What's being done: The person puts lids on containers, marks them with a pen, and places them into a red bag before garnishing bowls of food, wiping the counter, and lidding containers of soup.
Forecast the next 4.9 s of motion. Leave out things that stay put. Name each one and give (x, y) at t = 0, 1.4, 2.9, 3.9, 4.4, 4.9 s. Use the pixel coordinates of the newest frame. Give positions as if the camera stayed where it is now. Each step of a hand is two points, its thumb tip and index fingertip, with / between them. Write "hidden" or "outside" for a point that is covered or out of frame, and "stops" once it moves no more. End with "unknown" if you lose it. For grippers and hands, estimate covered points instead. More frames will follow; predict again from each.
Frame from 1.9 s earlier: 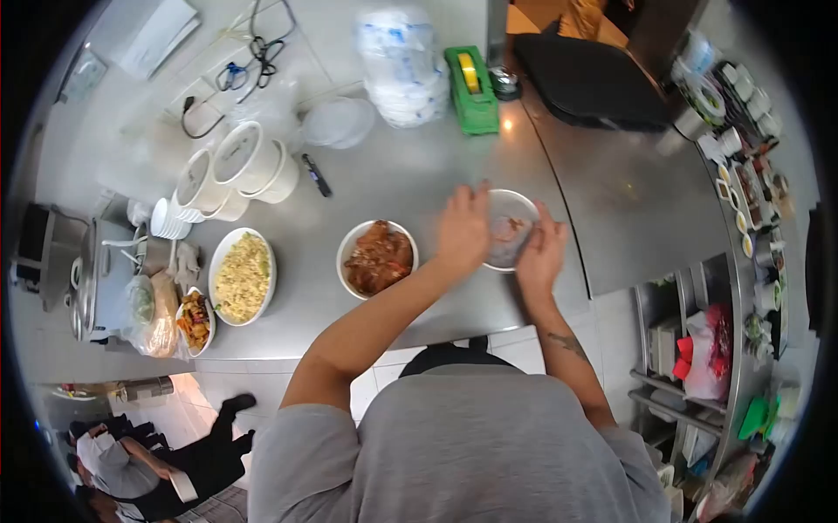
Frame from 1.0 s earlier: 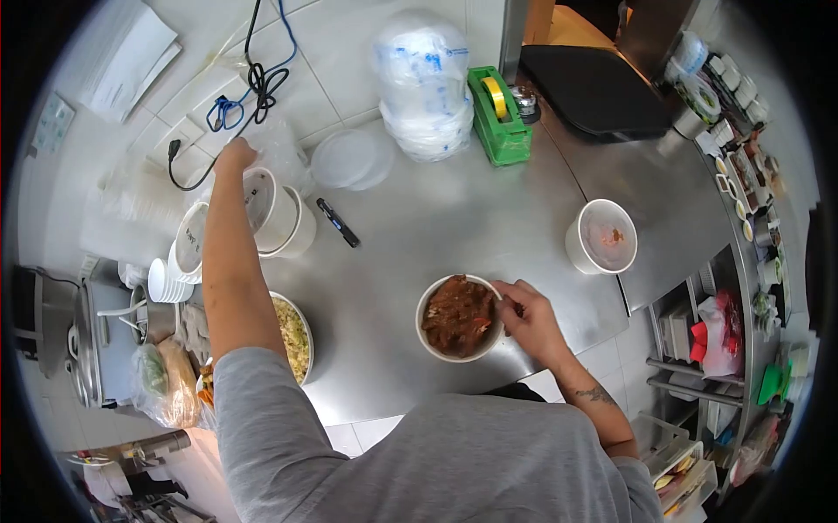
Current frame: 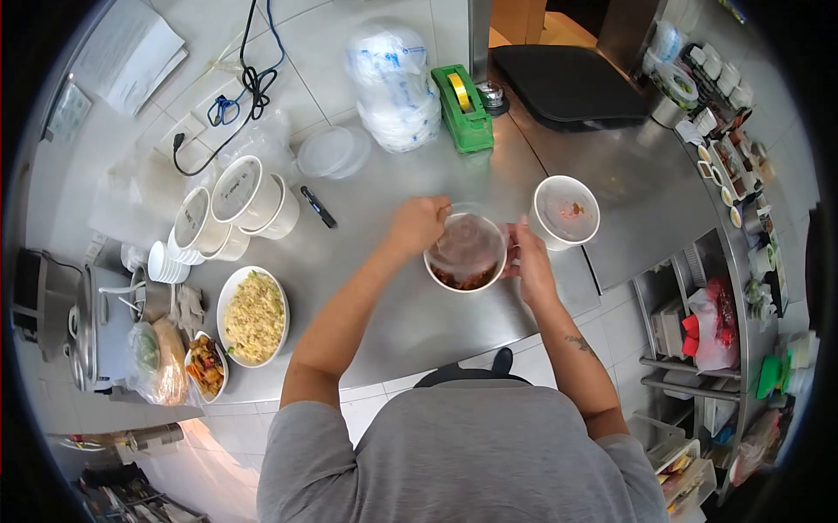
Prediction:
white tub of brown stew: (466, 255) (521, 210) (507, 215) (502, 211) (487, 241) (476, 229)
clear round plastic lid: (467, 238) (523, 208) (506, 214) (502, 210) (487, 240) (475, 229)
left hand: (443, 210)/(445, 210) (495, 185)/(490, 180) (514, 284)/(516, 296) (490, 236)/(471, 228) (441, 219)/(445, 229) (455, 110)/(454, 122)
right hand: (517, 221)/(497, 233) (548, 200)/(548, 180) (478, 134)/(471, 115) (516, 179)/(509, 178) (507, 194)/(488, 200) (489, 214)/(479, 205)

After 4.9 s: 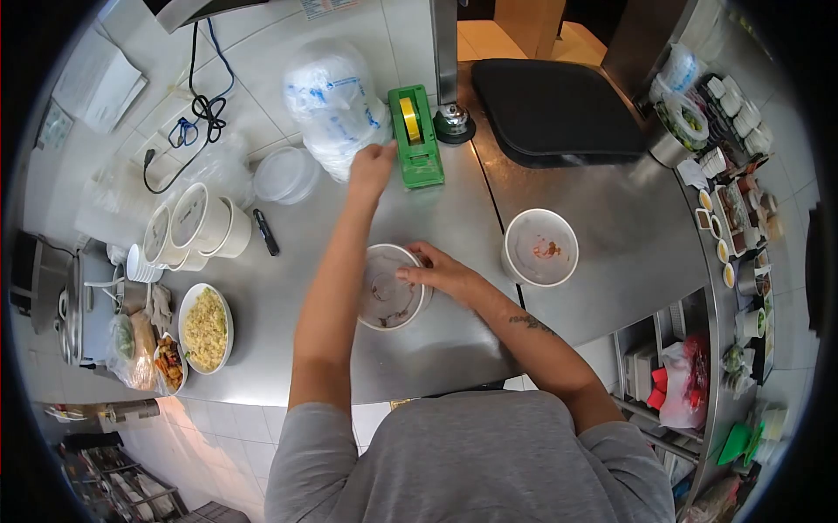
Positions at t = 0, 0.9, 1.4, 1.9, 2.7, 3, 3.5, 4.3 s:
white tub with sauce-spotted lid: (540, 248) (540, 248) (540, 248) (540, 248) (540, 248) (542, 253) (531, 270) (481, 272)
white tub of brown stew: (392, 286) (393, 267) stops
clear round plastic lid: (389, 286) (404, 272) stops
left hand: (391, 147)/(391, 159) (458, 335)/(455, 340) (468, 331)/(468, 337) (468, 320)/(467, 328) (502, 272)/(486, 273) (535, 268)/(514, 247) (508, 240)/(487, 237) (271, 226)/(268, 234)
right hand: (400, 276)/(405, 256) (417, 159)/(411, 160) (418, 158)/(415, 159) (448, 160)/(450, 131) (561, 219)/(567, 205) (566, 228)/(557, 219) (564, 246)/(544, 241) (492, 269)/(511, 232)

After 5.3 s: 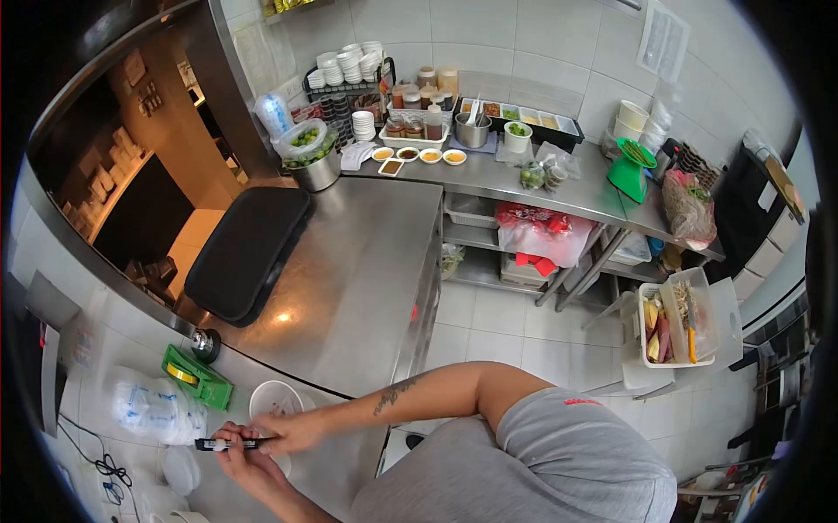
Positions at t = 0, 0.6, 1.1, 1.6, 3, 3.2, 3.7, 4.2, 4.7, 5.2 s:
white tub with sauce-spotted lid: (276, 407) (276, 407) (266, 425) (260, 418) stops
black marker pen: (225, 445) (216, 463) (216, 472) (236, 454) (238, 452) (247, 440) (251, 440) (231, 508) (233, 504) (233, 499)
left hand: (229, 436)/(225, 433) (190, 467)/(211, 453) (202, 467)/(209, 462) (248, 438)/(245, 441) (249, 432)/(247, 439) (254, 420)/(252, 429) (259, 421)/(257, 428) (227, 492)/(228, 496) (232, 487)/(232, 493) (231, 482)/(233, 488)
right hand: (262, 448)/(253, 433) (278, 410)/(277, 393) (270, 402)/(274, 394) (269, 405)/(269, 396) (269, 402)/(271, 398) (270, 404)/(271, 397) (270, 403)/(272, 396) (239, 451)/(230, 444) (240, 449)/(245, 444) (236, 449)/(245, 444)

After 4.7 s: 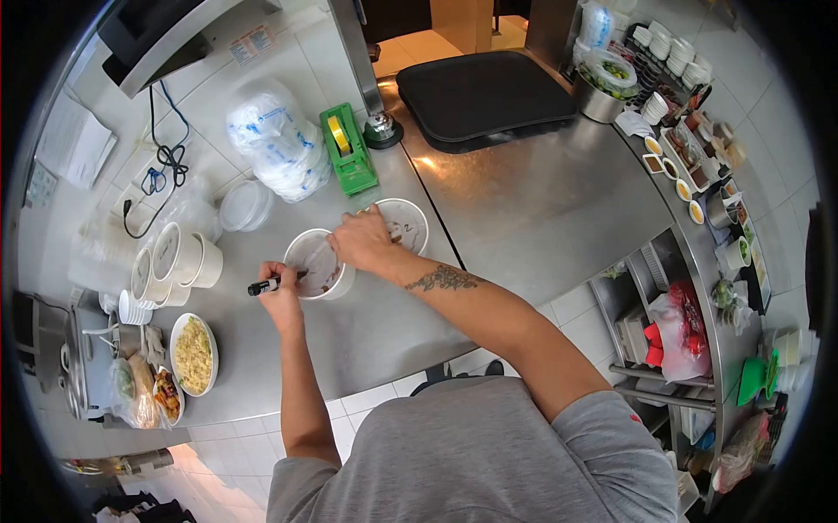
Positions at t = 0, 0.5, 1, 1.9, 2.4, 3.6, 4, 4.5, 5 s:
black marker pen: (274, 284) (280, 279) (279, 269) (283, 240) (272, 226) hidden hidden hidden hidden
left hand: (291, 269)/(286, 274) (296, 264)/(291, 271) (297, 249)/(293, 261) (290, 213)/(298, 226) (268, 196)/(289, 215) (427, 181)/(424, 186) (732, 481)/(723, 482) (668, 351)/(671, 347) (694, 341)/(698, 331)
right hand: (336, 243)/(343, 243) (332, 241)/(344, 243) (332, 241)/(343, 242) (330, 198)/(315, 210) (345, 187)/(324, 200) (493, 275)/(488, 277) (648, 351)/(642, 351) (691, 344)/(688, 339) (689, 358)/(692, 357)

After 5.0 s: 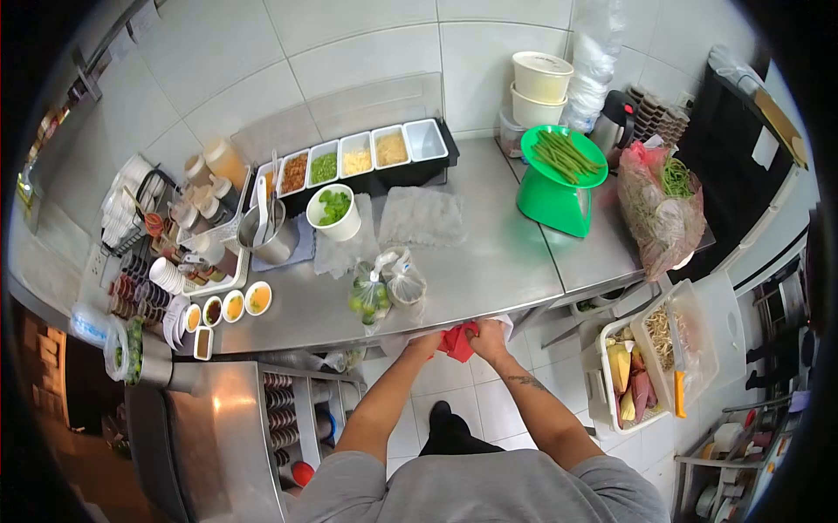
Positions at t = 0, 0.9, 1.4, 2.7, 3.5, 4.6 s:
red carrier bag: (457, 341) (451, 388) (486, 465) outside outside outside
left hand: (445, 318)/(437, 301) (432, 374)/(431, 374) (439, 498)/(448, 500) outside outside unknown
right hand: (465, 333)/(469, 322) (480, 328)/(480, 324) (513, 427)/(512, 406) outside outside unknown

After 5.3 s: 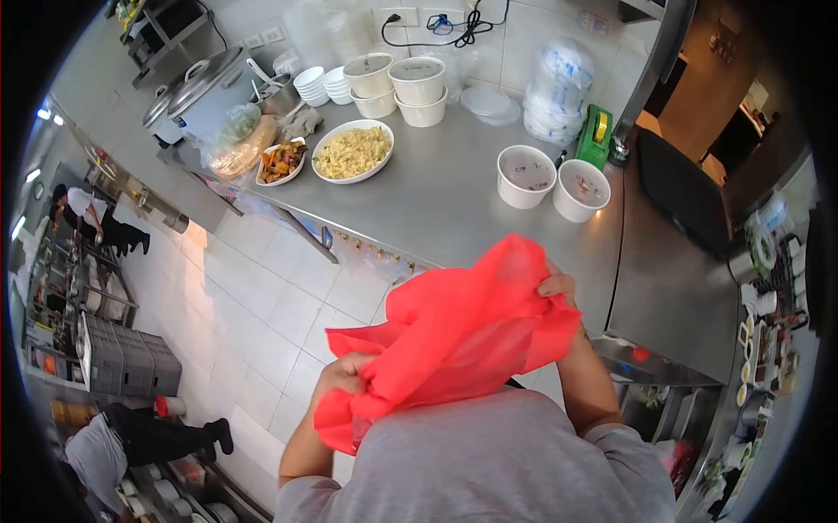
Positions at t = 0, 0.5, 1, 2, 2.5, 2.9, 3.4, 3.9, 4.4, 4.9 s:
red carrier bag: (452, 337) (474, 210) (435, 190) (447, 215) (491, 187) (507, 205) (560, 187) (549, 177) (581, 197) (585, 233)
labelled white tub with green garnish: (418, 80) (418, 80) (418, 78) (446, 136) (446, 136) (446, 136) (446, 136) (445, 141) (445, 79) hidden
labelled white tub with clear lid: (423, 111) (423, 111) (423, 111) (428, 55) (454, 129) (475, 207) (492, 199) (494, 199) (494, 199) hidden
left hand: (367, 387)/(388, 369) (478, 247)/(486, 238) (397, 73)/(395, 81) (392, 58)/(402, 49) (475, 187)/(482, 167) (466, 208)/(470, 184) (491, 199)/(494, 199) (427, 128)/(422, 124) (393, 52)/(401, 46) (572, 239)/(582, 222)
right hand: (541, 295)/(509, 258) (554, 227)/(533, 186) (492, 184)/(492, 157) (493, 167)/(484, 163) (447, 98)/(421, 90) (597, 152)/(585, 136) (645, 172)/(634, 164) (626, 193)/(603, 188) (669, 198)/(647, 188) (644, 161)/(624, 162)

